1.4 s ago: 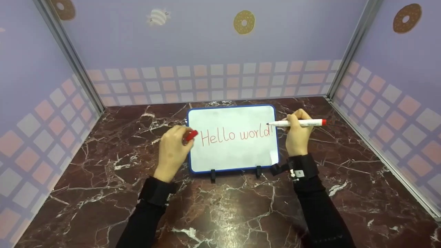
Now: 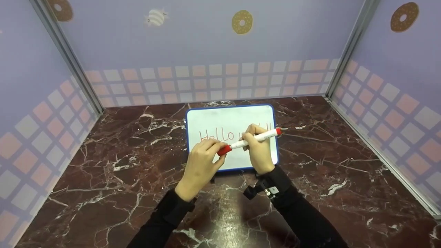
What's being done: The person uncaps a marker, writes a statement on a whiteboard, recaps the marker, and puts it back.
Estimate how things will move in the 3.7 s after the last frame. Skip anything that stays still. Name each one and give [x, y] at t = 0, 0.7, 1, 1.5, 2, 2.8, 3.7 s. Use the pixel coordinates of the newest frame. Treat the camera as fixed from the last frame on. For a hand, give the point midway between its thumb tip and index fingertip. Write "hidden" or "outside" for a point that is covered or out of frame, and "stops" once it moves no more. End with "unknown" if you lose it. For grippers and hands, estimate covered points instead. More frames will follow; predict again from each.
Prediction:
white marker with red end: [254, 139] [255, 140] [253, 140] [236, 131] [236, 135] [280, 112] [294, 144]
red marker cap: [224, 150] [228, 149] [226, 147] [213, 138] [215, 139] [259, 104] [287, 136]
left hand: [224, 147] [228, 146] [226, 143] [213, 136] [213, 137] [193, 121] [170, 127]
right hand: [245, 135] [242, 137] [238, 135] [234, 128] [228, 132] [272, 109] [292, 140]

